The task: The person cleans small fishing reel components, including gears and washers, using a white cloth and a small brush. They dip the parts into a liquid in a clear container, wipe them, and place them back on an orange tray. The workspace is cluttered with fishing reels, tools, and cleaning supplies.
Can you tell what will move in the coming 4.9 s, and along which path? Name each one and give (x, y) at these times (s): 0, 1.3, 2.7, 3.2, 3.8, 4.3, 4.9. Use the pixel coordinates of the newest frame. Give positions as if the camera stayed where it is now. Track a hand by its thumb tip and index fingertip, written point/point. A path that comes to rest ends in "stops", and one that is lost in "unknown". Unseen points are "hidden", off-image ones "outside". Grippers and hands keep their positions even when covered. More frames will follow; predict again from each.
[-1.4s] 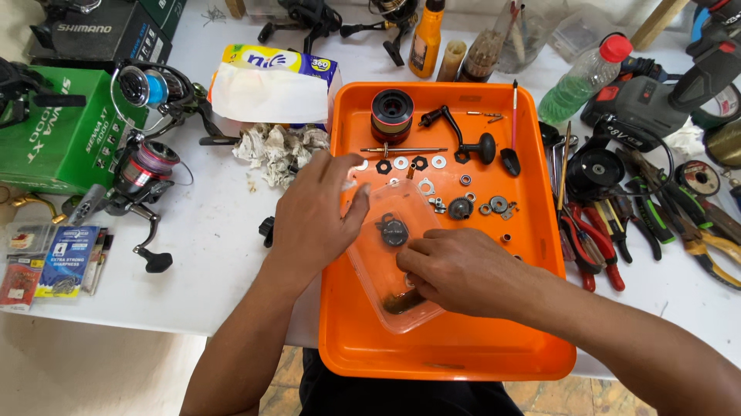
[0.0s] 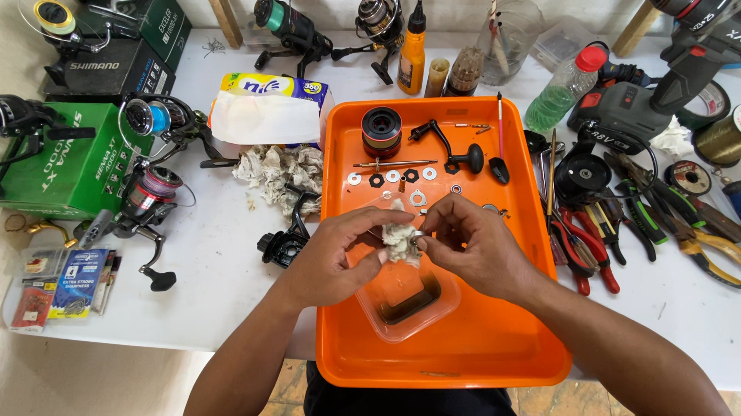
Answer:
crumpled white wiping tissue: (399, 239) (403, 233) (411, 247) (407, 244) (410, 250) stops
small silver ball bearing: (418, 240) (394, 249) hidden hidden hidden hidden hidden
left hand: (392, 251)/(412, 216) (401, 245)/(390, 234) (404, 249)/(410, 238) (400, 250)/(395, 225) (402, 253)/(399, 225) (405, 256)/(418, 235) (399, 255)/(399, 226)
right hand: (426, 240)/(428, 230) (410, 260)/(408, 236) (415, 262)/(416, 248) (412, 266)/(413, 248) (414, 269)/(413, 257) stops

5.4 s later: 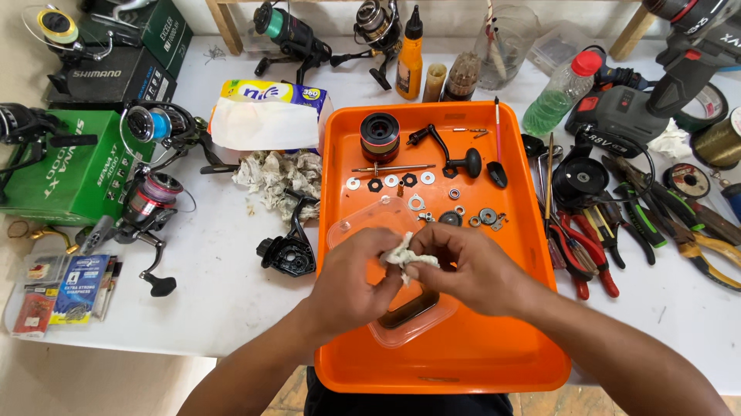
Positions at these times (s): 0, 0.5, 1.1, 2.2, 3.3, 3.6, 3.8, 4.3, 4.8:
crumpled white wiping tissue: (406, 255) (403, 258) (404, 251) (408, 258) (407, 261) (409, 257) (410, 264) (423, 255) (420, 254)
left hand: (399, 261)/(400, 239) (397, 261)/(397, 235) (389, 264)/(382, 223) (394, 267)/(387, 237) (398, 264)/(401, 239) (400, 266)/(392, 221) (395, 265)/(406, 245) (405, 263)/(420, 254) (409, 265)/(417, 254)

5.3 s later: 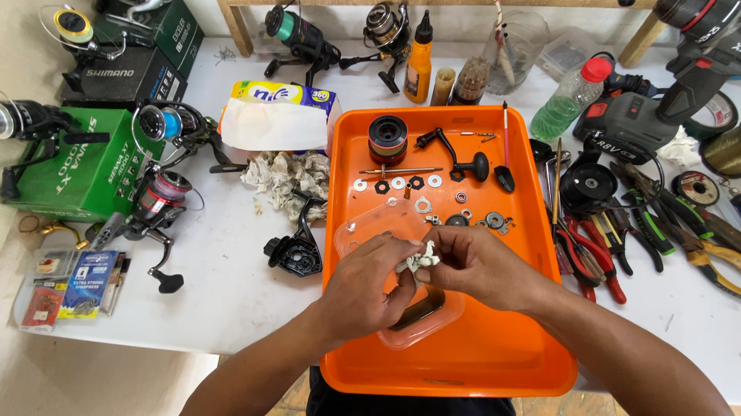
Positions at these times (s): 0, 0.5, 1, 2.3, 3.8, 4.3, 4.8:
crumpled white wiping tissue: (420, 260) (424, 250) (431, 253) (461, 248) (444, 261) stops
small silver ball bearing: hidden hidden (413, 261) (387, 235) (412, 258) (415, 256) (421, 257)
left hand: (413, 268)/(423, 243) (412, 257)/(410, 227) (417, 262)/(408, 233) (382, 240)/(384, 236) (421, 270)/(416, 240) (423, 265)/(420, 244) (422, 265)/(426, 252)
right hand: (417, 277)/(421, 271) (428, 265)/(429, 249) (435, 259)/(431, 240) (460, 231)/(455, 219) (430, 268)/(430, 252) (433, 258)/(424, 246) (430, 255)/(429, 252)

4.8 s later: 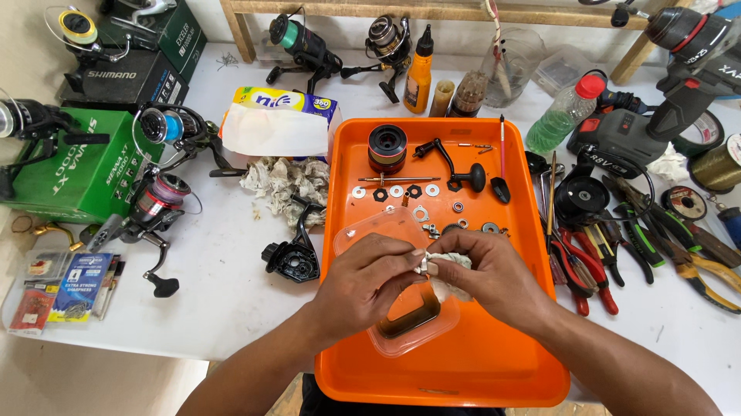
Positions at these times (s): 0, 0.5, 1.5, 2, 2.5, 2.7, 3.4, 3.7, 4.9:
crumpled white wiping tissue: (445, 268) (425, 262) (480, 242) (487, 257) (488, 271) (488, 279) (489, 301) (506, 320) (506, 320)
small silver ball bearing: (421, 265) (415, 262) (395, 240) (392, 237) (400, 241) (399, 237) (387, 227) (382, 218) (406, 241)
left hand: (423, 273)/(427, 259) (417, 270)/(421, 251) (400, 254)/(395, 227) (399, 248)/(395, 227) (406, 254)/(400, 230) (407, 249)/(400, 227) (390, 237)/(384, 220) (383, 230)/(377, 215) (410, 260)/(392, 216)
right hand: (430, 263)/(428, 260) (431, 267)/(425, 277) (473, 256)/(477, 248) (497, 261)/(502, 257) (483, 265)/(487, 266) (481, 274)/(487, 275) (469, 356)/(481, 346) unknown

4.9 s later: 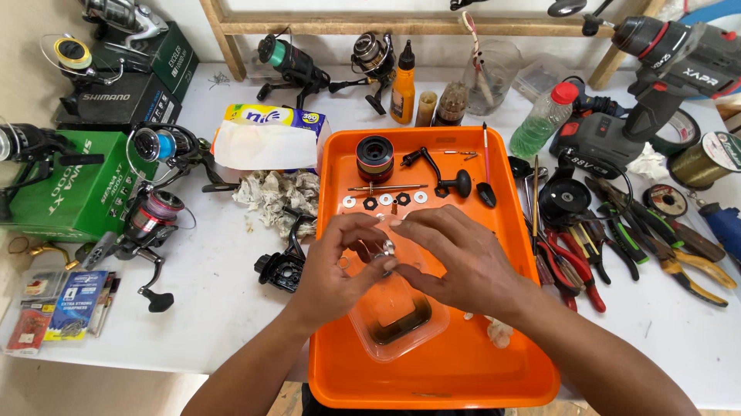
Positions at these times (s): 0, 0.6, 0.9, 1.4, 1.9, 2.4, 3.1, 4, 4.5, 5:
small silver ball bearing: (388, 247) hidden hidden hidden hidden (467, 212) stops
clear plastic container: (386, 289) (386, 289) (386, 289) (385, 287) (388, 287) (397, 286) (366, 284) (374, 301) (375, 303) (375, 295)
left hand: (394, 265)/(375, 224) (392, 265)/(379, 223) (365, 229)/(349, 203) (355, 232)/(356, 223) (356, 227)/(362, 224) (357, 226)/(363, 217) (327, 232)/(335, 225) (344, 246)/(345, 231) (347, 245)/(350, 234) (346, 238)/(344, 224)
right hand: (397, 262)/(392, 228) (426, 231)/(413, 212) (476, 202)/(470, 189) (472, 222)/(471, 209) (461, 231)/(469, 219) (430, 278)/(437, 264) (457, 227)/(458, 216) (437, 220)/(437, 210) (468, 197)/(474, 195) (477, 183)/(483, 179)

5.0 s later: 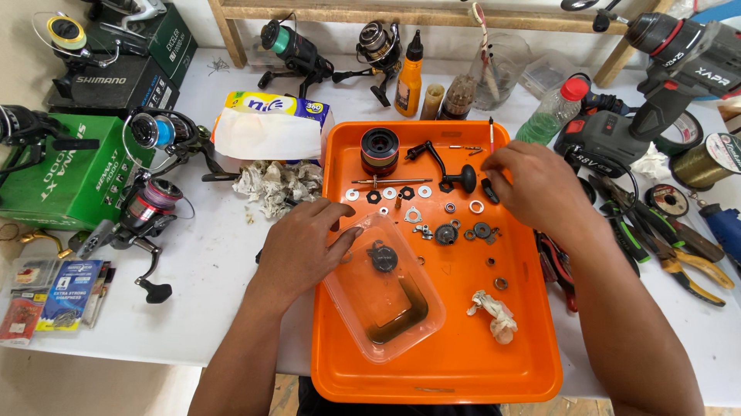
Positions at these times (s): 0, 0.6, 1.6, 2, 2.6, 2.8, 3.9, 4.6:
black reel crank handle: (441, 162) (429, 148) (385, 199) (387, 192) (394, 201) (392, 204) (383, 223) (391, 231)
left hand: (353, 229)/(350, 214) (348, 216)/(341, 202) (399, 239)/(390, 184) (395, 225)/(395, 175) (394, 204)/(414, 200) (393, 211)/(407, 199) (392, 229)/(395, 205) (390, 232)/(393, 210)
right hand: (487, 176)/(492, 172) (438, 158)/(451, 160) (389, 213)/(386, 209) (423, 195)/(422, 165) (415, 208)/(411, 181) (426, 212)/(423, 186) (435, 216)/(431, 212) (423, 229)/(416, 204)

